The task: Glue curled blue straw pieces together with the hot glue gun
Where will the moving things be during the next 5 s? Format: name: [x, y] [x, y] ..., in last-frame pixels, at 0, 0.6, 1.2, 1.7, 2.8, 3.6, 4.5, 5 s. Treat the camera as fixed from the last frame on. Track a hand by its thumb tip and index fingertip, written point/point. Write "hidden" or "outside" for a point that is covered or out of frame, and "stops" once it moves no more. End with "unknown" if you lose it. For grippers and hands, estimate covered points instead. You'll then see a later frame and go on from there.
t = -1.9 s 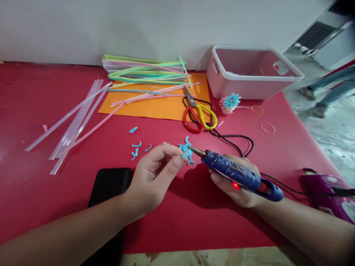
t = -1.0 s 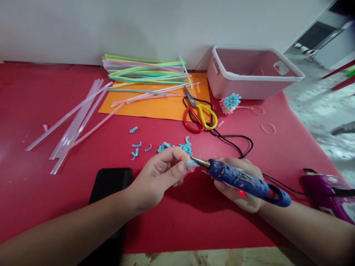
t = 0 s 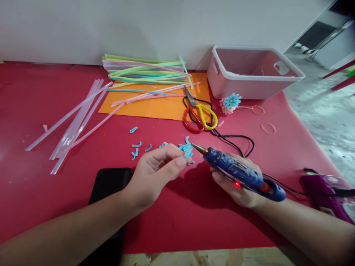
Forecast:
blue hot glue gun: [237, 172] [237, 174] [233, 177] [230, 174] [229, 175] [230, 174] [228, 174] [244, 147]
curled blue straw piece: [187, 153] [189, 155] [188, 154] [186, 153] [184, 153] [184, 153] [185, 151] [202, 165]
left hand: [186, 159]/[187, 167] [188, 160]/[190, 170] [188, 156]/[187, 170] [183, 155]/[182, 168] [180, 157]/[178, 168] [180, 156]/[180, 167] [181, 153]/[179, 166] [193, 167]/[194, 177]
right hand: [212, 173]/[217, 176] [212, 173]/[216, 177] [210, 176]/[214, 179] [210, 175]/[217, 178] [210, 177]/[223, 181] [210, 176]/[222, 181] [208, 177]/[221, 181] [214, 164]/[214, 162]

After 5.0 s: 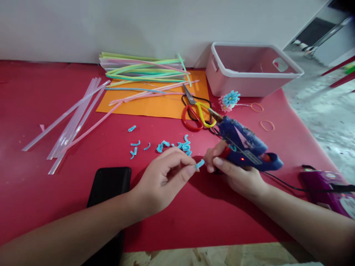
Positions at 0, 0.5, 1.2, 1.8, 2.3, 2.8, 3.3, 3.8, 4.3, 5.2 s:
blue hot glue gun: [243, 145] [234, 145] [232, 143] [233, 143] [225, 167] [220, 168] [220, 168] [221, 169] stops
curled blue straw piece: [200, 163] [203, 175] [201, 172] [197, 164] [181, 147] stops
left hand: [192, 166]/[192, 175] [194, 173]/[197, 182] [196, 174]/[196, 173] [191, 169]/[192, 173] [177, 151]/[177, 157] [176, 149]/[173, 160] [176, 151]/[174, 161] stops
right hand: [213, 161]/[213, 160] [211, 172]/[211, 160] [209, 169]/[209, 159] [210, 169]/[210, 159] [209, 170]/[219, 175] [206, 174]/[212, 175] [207, 174]/[212, 174] [208, 175]/[213, 177] [207, 174]/[211, 174] [207, 176]/[215, 178]

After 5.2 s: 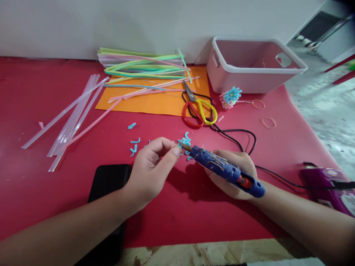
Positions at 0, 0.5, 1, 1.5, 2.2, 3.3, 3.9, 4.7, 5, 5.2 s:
blue hot glue gun: [221, 168] [221, 168] [221, 166] [221, 168] [222, 170] [221, 167] [223, 167] [223, 167] [234, 170] [251, 145]
curled blue straw piece: [180, 146] [179, 146] [180, 146] [180, 146] [180, 147] [180, 147] [180, 147] [180, 147] [184, 148] [199, 160]
left hand: [177, 149]/[176, 159] [177, 148]/[175, 159] [178, 149]/[175, 160] [177, 148]/[176, 159] [178, 149]/[176, 160] [178, 149]/[175, 160] [178, 149]/[176, 160] [177, 149]/[175, 161] [182, 151]/[181, 160] [196, 164]/[190, 172]
right hand: [208, 173]/[215, 175] [208, 172]/[214, 175] [208, 172]/[211, 172] [208, 174]/[213, 175] [208, 175]/[211, 175] [210, 172]/[215, 175] [209, 171]/[214, 173] [209, 172]/[214, 174] [209, 172]/[217, 177] [212, 157]/[213, 159]

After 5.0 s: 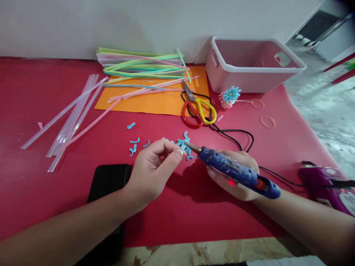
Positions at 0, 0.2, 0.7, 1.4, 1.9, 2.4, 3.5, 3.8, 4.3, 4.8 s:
blue hot glue gun: [233, 169] [250, 145] [248, 147] [229, 142] [228, 141] [225, 140] [246, 144] [239, 143] [238, 144] [235, 144]
curled blue straw piece: [183, 148] [197, 159] [205, 180] [198, 176] [201, 175] [204, 174] [194, 159] [137, 140] hidden hidden
left hand: [181, 150]/[180, 160] [195, 163]/[189, 172] [205, 183]/[195, 186] [197, 180]/[194, 181] [198, 177]/[195, 179] [194, 173]/[200, 176] [185, 157]/[186, 160] [133, 138]/[134, 140] [141, 148]/[143, 140] [144, 150]/[147, 149]
right hand: [208, 172]/[216, 176] [211, 156]/[212, 158] [212, 175]/[217, 163] [203, 170]/[205, 157] [203, 170]/[206, 157] [205, 166]/[206, 153] [213, 159]/[214, 158] [210, 157]/[211, 155] stops

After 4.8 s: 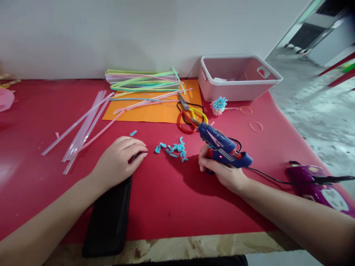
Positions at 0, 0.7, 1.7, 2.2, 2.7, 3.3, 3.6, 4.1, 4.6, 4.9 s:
blue hot glue gun: [221, 146] [223, 147] [226, 141] [228, 146] [229, 151] [220, 140] [216, 142] [213, 153] [204, 164] [203, 163]
curled blue straw piece: [174, 155] hidden [191, 161] [185, 160] [178, 151] [174, 142] [173, 145] [169, 140] [170, 145] [171, 146]
left hand: [145, 154]/[147, 153] [179, 158]/[181, 161] [189, 167]/[187, 170] [182, 166]/[178, 177] [175, 155]/[176, 165] [170, 147]/[174, 154] [169, 148]/[165, 159] [166, 143]/[167, 153] [168, 147]/[167, 158] [168, 146]/[167, 157]
right hand: [200, 159]/[202, 158] [198, 157]/[203, 158] [192, 156]/[203, 149] unknown

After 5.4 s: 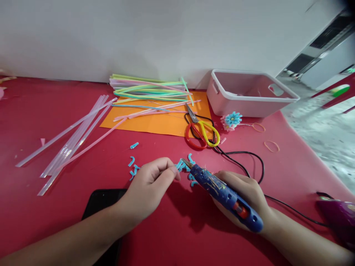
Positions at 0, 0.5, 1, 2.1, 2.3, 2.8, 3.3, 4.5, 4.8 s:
blue hot glue gun: [221, 194] [221, 195] [220, 193] [222, 197] [223, 197] [222, 196] [221, 197] [221, 199] [225, 200]
left hand: [175, 168]/[174, 181] [175, 169]/[175, 181] [175, 168]/[173, 182] [174, 169]/[178, 182] [175, 169]/[179, 183] [176, 166]/[182, 178] [175, 166]/[179, 180] stops
right hand: [213, 196]/[213, 193] [213, 197]/[213, 193] [212, 198]/[211, 191] [213, 201]/[213, 194] [212, 202]/[212, 193] [213, 200]/[214, 195] [212, 204]/[212, 194] [213, 208]/[211, 196] [213, 203]/[213, 195]

